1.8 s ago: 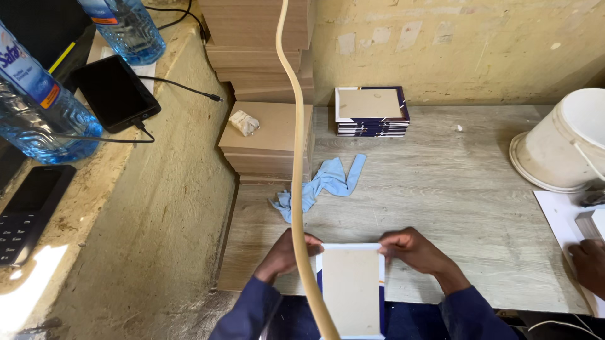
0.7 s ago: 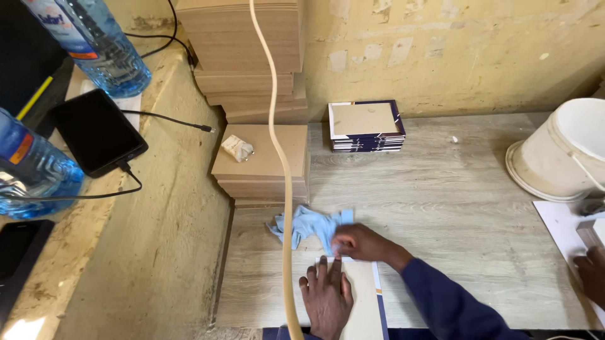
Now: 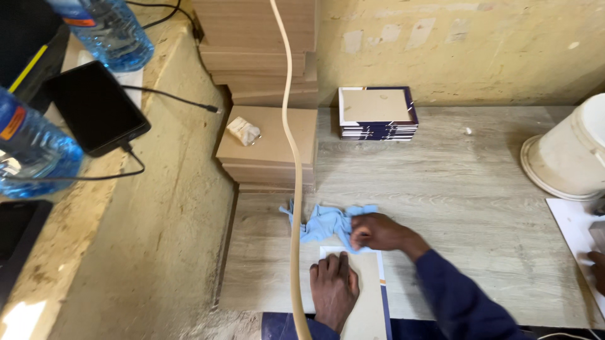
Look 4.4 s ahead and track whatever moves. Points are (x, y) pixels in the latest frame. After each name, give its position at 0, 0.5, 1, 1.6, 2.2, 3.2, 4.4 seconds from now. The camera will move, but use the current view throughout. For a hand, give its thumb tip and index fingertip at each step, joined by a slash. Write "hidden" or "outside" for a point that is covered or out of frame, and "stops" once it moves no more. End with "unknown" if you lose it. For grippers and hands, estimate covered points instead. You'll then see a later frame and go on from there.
cardboard cover with navy and white printed wrap: (357, 295) (355, 302) (356, 313) (354, 303) (351, 302) (361, 307) (358, 313)
light blue cloth: (328, 224) (303, 211) stops
left hand: (350, 276)/(344, 261) (375, 324)/(368, 336) unknown
right hand: (355, 254)/(356, 255) (324, 277)/(312, 259) (368, 303)/(380, 287) (378, 264)/(377, 252) (372, 265)/(375, 264) (386, 265)/(389, 275) (388, 280)/(387, 290)

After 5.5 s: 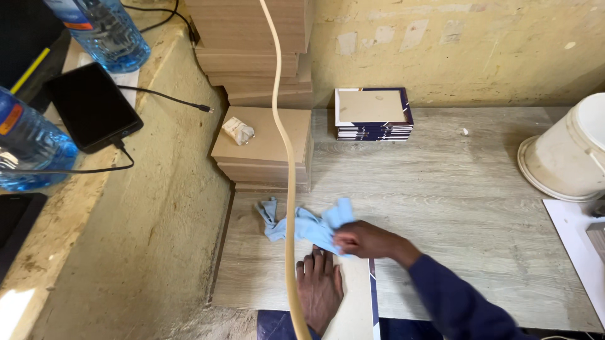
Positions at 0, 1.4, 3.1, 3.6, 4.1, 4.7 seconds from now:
cardboard cover with navy and white printed wrap: (346, 297) (392, 300) (369, 105) stops
light blue cloth: (308, 225) (289, 220) stops
cardboard cover with navy and white printed wrap: hidden hidden (486, 209) (486, 209) (486, 209) (504, 253)
left hand: (339, 271)/(328, 254) (357, 288)/(351, 269) (364, 267)/(363, 269) (350, 104)/(346, 119) (458, 250)/(463, 246) (476, 314)/(483, 308)
right hand: (339, 250)/(343, 253) (414, 315)/(414, 312) (365, 112)/(361, 107) (414, 94)/(391, 116) (466, 129)/(455, 130) (533, 318)/(524, 313)

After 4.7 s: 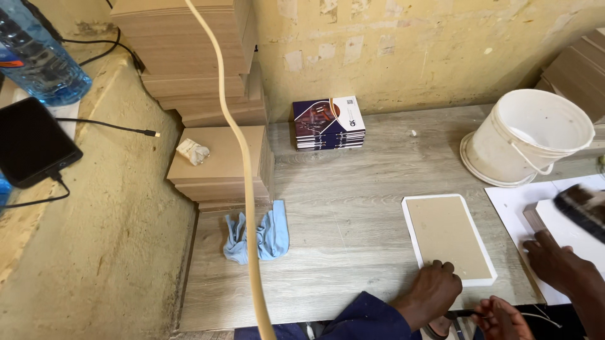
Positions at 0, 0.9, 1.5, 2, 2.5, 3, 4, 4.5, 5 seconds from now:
light blue cloth: (258, 236) (258, 236) (258, 236) (258, 236) (258, 236) (258, 236) (281, 235) (256, 235) (259, 233)
cardboard cover with navy and white printed wrap: (448, 239) (406, 297) (321, 293) (310, 282) (311, 284) (314, 286) (313, 277) (309, 289) (324, 314)
left hand: (444, 304)/(449, 297) (346, 268)/(336, 248) (309, 267)/(299, 251) (311, 277)/(307, 261) (320, 278)/(313, 258) (317, 279)/(318, 254) (314, 280)/(317, 267) (319, 281)/(320, 274) (330, 334)/(300, 317)
right hand: (494, 300)/(486, 297) (455, 289)/(452, 285) (347, 263)/(359, 255) (321, 274)/(318, 266) (328, 280)/(330, 265) (315, 244)/(308, 244) (332, 262)/(332, 267) (283, 259)/(286, 259) (361, 262)/(366, 264)

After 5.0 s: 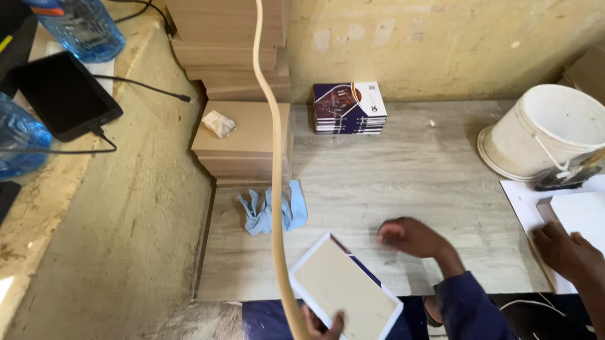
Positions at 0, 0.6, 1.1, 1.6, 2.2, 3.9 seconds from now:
cardboard cover with navy and white printed wrap: (346, 289) (351, 281) (341, 270) (338, 267) (343, 266) (349, 291)
left hand: (340, 313)/(310, 296) (312, 274)/(307, 270) (313, 254)/(311, 246) (325, 264)/(321, 244) (328, 266)/(327, 239) unknown
right hand: (378, 245)/(382, 248) (376, 264)/(379, 265) (325, 259)/(330, 243) (330, 268)/(330, 251) (336, 269)/(356, 244) (351, 256)/(357, 261)

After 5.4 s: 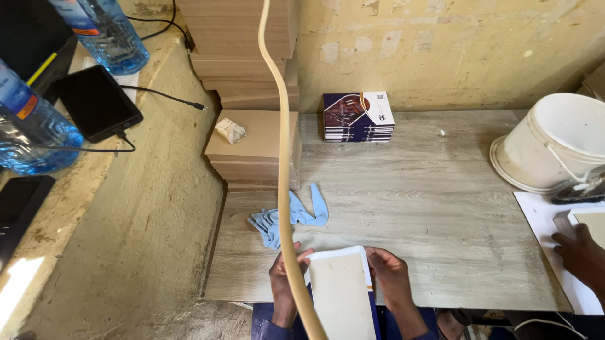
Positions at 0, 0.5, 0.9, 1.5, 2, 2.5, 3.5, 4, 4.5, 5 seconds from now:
light blue cloth: (291, 215) (291, 215) (291, 215) (291, 215) (291, 215) (291, 215) (313, 226) (284, 213) stops
cardboard cover with navy and white printed wrap: (341, 295) (346, 297) (346, 295) (347, 293) (339, 279) (339, 285) (338, 284) (332, 286) (348, 296) (346, 293)
left hand: (302, 265)/(302, 253) (315, 267)/(315, 262) (313, 261)/(315, 268) (318, 261)/(312, 260) (310, 239)/(317, 240) (333, 262)/(328, 239) (330, 263)/(329, 245) (362, 331)/(355, 329) (344, 320)/(328, 325) (314, 269)/(315, 287)
right hand: (368, 259)/(365, 253) (373, 260)/(370, 260) (374, 255)/(369, 256) (378, 256)/(373, 258) (354, 247)/(355, 242) (341, 260)/(352, 259) (365, 249)/(365, 253) (298, 249)/(286, 231) (360, 280)/(369, 276) (371, 267)/(366, 256)

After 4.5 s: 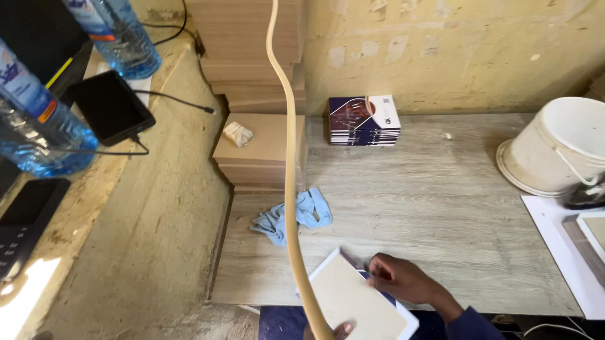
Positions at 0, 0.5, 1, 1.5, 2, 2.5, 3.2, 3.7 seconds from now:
cardboard cover with navy and white printed wrap: (355, 302) (353, 300) (352, 304) (353, 305) (352, 308) (351, 304) (354, 305) (339, 287)
left hand: (351, 327)/(335, 331) (322, 275)/(322, 293) (326, 277)/(319, 295) (323, 286)/(330, 294) (323, 283)/(326, 295) (311, 279)/(310, 271) (328, 277)/(325, 275) (315, 252)/(320, 248)
right hand: (368, 287)/(377, 283) (379, 273)/(373, 261) (377, 269)/(375, 260) (374, 271)/(373, 266) (378, 271)/(375, 280) (377, 268)/(372, 272) (379, 270)/(380, 284) (335, 259)/(349, 246)

